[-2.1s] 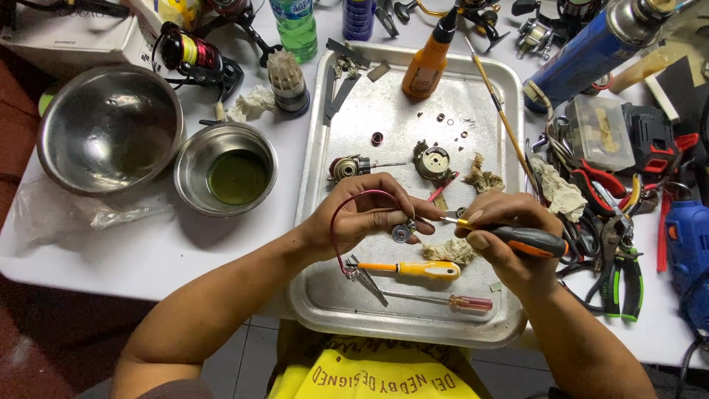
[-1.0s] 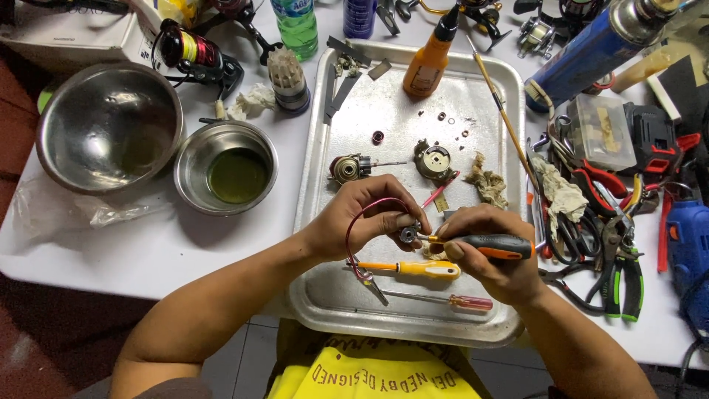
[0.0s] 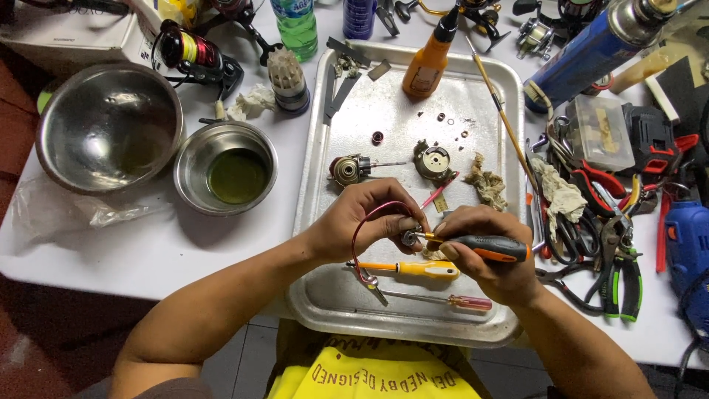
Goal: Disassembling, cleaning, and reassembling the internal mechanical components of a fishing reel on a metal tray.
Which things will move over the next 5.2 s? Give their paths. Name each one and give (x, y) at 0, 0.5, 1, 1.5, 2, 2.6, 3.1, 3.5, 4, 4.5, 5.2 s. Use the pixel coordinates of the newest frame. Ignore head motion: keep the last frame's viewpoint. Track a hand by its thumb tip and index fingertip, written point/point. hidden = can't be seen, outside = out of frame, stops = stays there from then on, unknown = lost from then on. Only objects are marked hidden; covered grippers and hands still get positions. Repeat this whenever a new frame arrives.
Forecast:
black and orange screwdriver: (476, 245) (477, 234) (475, 240) (473, 247) (475, 248) (477, 247) (474, 245) (490, 235) (519, 229) (487, 252) (458, 241)
red reel bail wire with metal ends: (361, 223) (365, 224) (362, 221) (361, 219) (361, 220) (362, 220) (361, 219) (359, 218) (355, 211) (354, 213) (394, 236)
crumpled stained wiping tissue: (435, 253) (435, 253) (435, 253) (435, 253) (435, 253) (435, 253) (435, 253) (435, 253) (435, 253) (474, 263) (422, 241)
right hand: (442, 245)/(442, 232) (442, 233)/(443, 220) (438, 238)/(441, 226) (433, 248)/(435, 239) (433, 249)/(434, 240) (439, 248)/(437, 241) (436, 245)/(433, 234) (449, 240)/(444, 231) (489, 219)/(477, 220) (497, 277)/(490, 252) (413, 234)/(423, 225)

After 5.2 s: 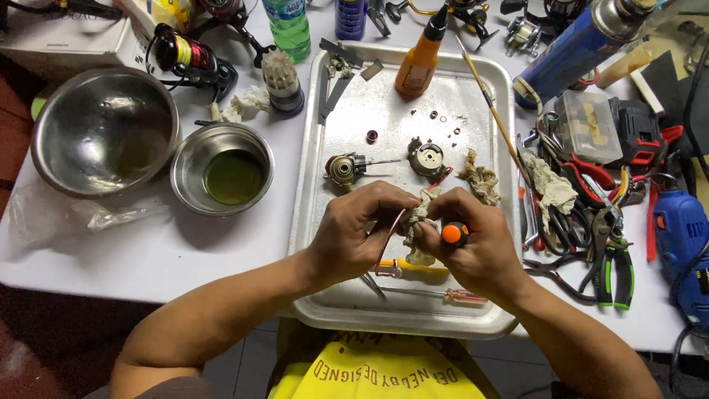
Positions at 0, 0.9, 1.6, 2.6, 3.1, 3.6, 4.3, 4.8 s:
black and orange screwdriver: (454, 233) (446, 255) (463, 233) (477, 267) (477, 233) (454, 244) (450, 233) (459, 256)
red reel bail wire with metal ends: (391, 229) (382, 220) (420, 261) (357, 214) (350, 201) (366, 218) (364, 210) (355, 207)
crumpled stained wiping tissue: (419, 227) (431, 217) (432, 266) (448, 227) (470, 252) hidden hidden hidden
left hand: (404, 212)/(412, 203) (407, 206)/(410, 198) (420, 236)/(430, 227) (408, 209)/(416, 202) (410, 206)/(409, 203) (417, 215)/(417, 207) (413, 208)/(418, 199) (392, 183)/(400, 183)
right hand: (410, 227)/(420, 218) (408, 242)/(416, 222) (415, 229)/(417, 229) (443, 270)/(440, 224) (500, 247)/(463, 223) (415, 244)/(416, 228) (421, 225)/(420, 214) (421, 252)/(413, 233)

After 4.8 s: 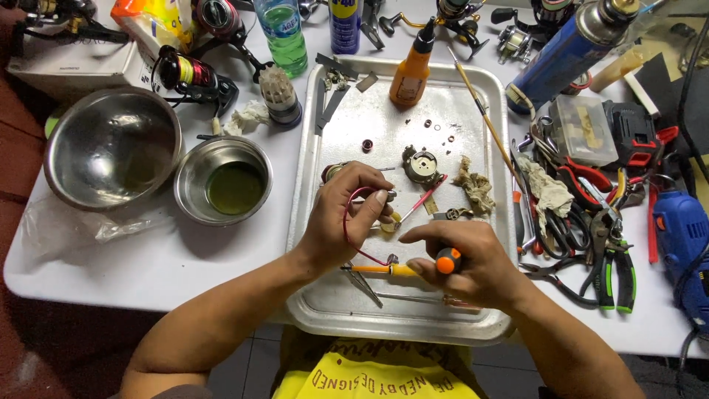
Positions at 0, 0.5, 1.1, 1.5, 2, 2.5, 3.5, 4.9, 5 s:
black and orange screwdriver: (449, 260) (442, 271) (495, 221) (488, 209) (490, 226) (494, 237) (519, 235) (486, 247) (485, 246)
red reel bail wire with metal ends: (347, 215) (358, 229) (415, 195) (410, 188) (395, 182) (401, 207) (391, 279) (381, 279) (377, 279)
left hand: (382, 191)/(390, 191) (386, 206)/(394, 201) (392, 229)/(409, 225) (398, 205)/(411, 213) (381, 177)/(383, 208) (403, 207)/(412, 240) (399, 235)/(415, 243) (402, 240)/(423, 242) (404, 239)/(424, 244)
right hand: (411, 257)/(403, 239) (404, 276)/(396, 252) (459, 226)/(447, 228) (459, 211)/(441, 218) (451, 241)/(424, 210) (445, 244)/(444, 226) (530, 215)/(478, 235) (459, 249)/(454, 234) (459, 245)/(452, 233)

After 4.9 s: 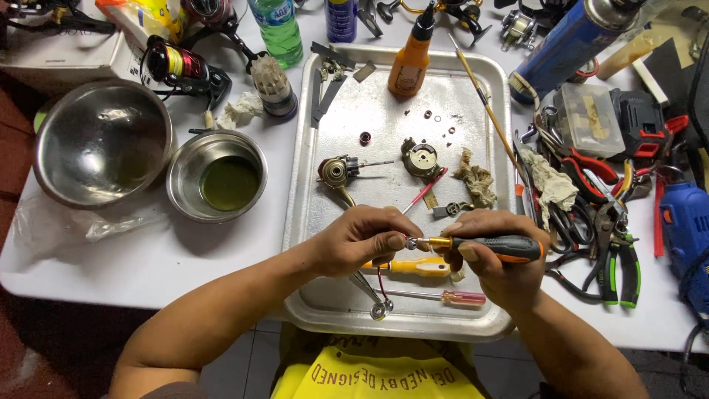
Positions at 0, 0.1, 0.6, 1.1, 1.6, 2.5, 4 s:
black and orange screwdriver: (487, 245) (486, 244) (481, 236) (477, 231) (471, 224) (495, 202) (459, 228)
red reel bail wire with metal ends: (379, 277) (375, 277) (358, 282) (354, 284) (349, 281) (353, 257) (361, 269)
crumpled stained wiping tissue: (454, 266) (454, 266) (454, 266) (454, 266) (454, 266) (454, 266) (400, 215)
left hand: (400, 237)/(422, 239) (402, 236)/(423, 241) (408, 244)/(424, 257) (412, 248)/(418, 268) (413, 248)/(419, 270) (391, 217)/(394, 234) (413, 220)/(416, 221)
right hand: (459, 247)/(454, 231) (459, 243)/(452, 230) (457, 239)/(451, 234) (450, 235)/(446, 232) (448, 232)/(455, 222) (470, 214)/(469, 191) (427, 242)/(424, 197)

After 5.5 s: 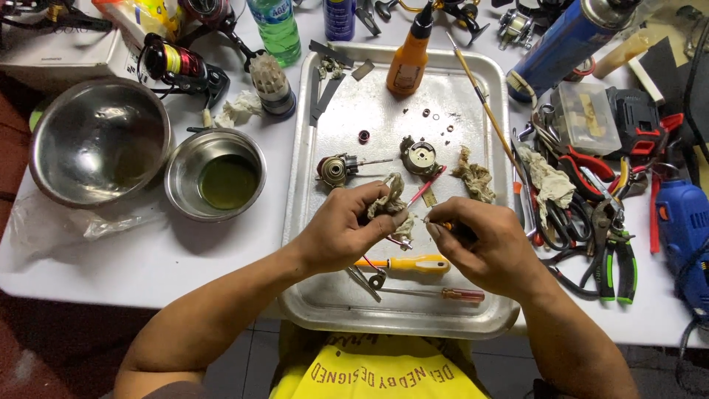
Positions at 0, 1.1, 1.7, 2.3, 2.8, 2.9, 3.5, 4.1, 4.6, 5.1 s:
black and orange screwdriver: (461, 231) (492, 232) (473, 244) (480, 213) (470, 236) (470, 236) (467, 238) (474, 234) (467, 233) (465, 227)
red reel bail wire with metal ends: (367, 259) (366, 271) (369, 282) (362, 260) (351, 254) (350, 254) (346, 256) (346, 254) (346, 248) (345, 248)
crumpled stained wiping tissue: (390, 206) (400, 221) (433, 258) (430, 237) stops
left hand: (403, 216)/(402, 222) (412, 233)/(411, 239) (419, 254)/(424, 235) (399, 236)/(411, 240) (403, 217)/(409, 234) (401, 216)/(406, 233) (399, 210)/(406, 229) (403, 213)/(407, 232) (400, 221)/(402, 241) (403, 228)/(406, 246)
right hand: (437, 228)/(422, 220) (451, 247)/(452, 237) (441, 261)/(435, 246) (462, 227)/(461, 204) (450, 240)/(430, 226) (453, 237)/(432, 219) (441, 239)/(436, 226) (450, 233)/(433, 234) (451, 238)/(430, 240) (442, 237)/(428, 240)

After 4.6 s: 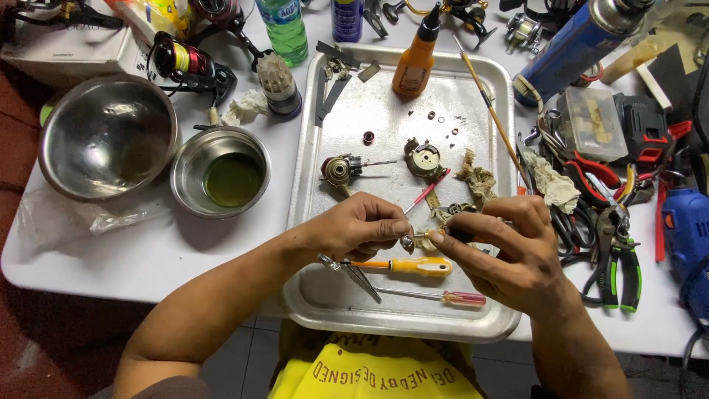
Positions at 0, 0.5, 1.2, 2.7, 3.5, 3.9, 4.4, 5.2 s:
black and orange screwdriver: (471, 236) (468, 230) (469, 229) (458, 251) (458, 251) (456, 251) (457, 249) (467, 235)
red reel bail wire with metal ends: (349, 248) (348, 248) (350, 249) (362, 266) (365, 269) (367, 266) (369, 265) (356, 252)
left hand: (404, 223)/(405, 242) (406, 229)/(409, 248) (408, 228)/(409, 245) (400, 203)/(410, 212) (400, 202)/(410, 210) (396, 202)/(405, 208) (397, 202)/(407, 209) (401, 200)/(412, 214)
right hand: (455, 241)/(433, 242) (445, 239)/(432, 242) (452, 237)/(434, 244) (435, 235)/(422, 227) (435, 232)/(423, 226) (431, 234)/(422, 225) (433, 232)/(424, 223) (436, 231)/(432, 222)

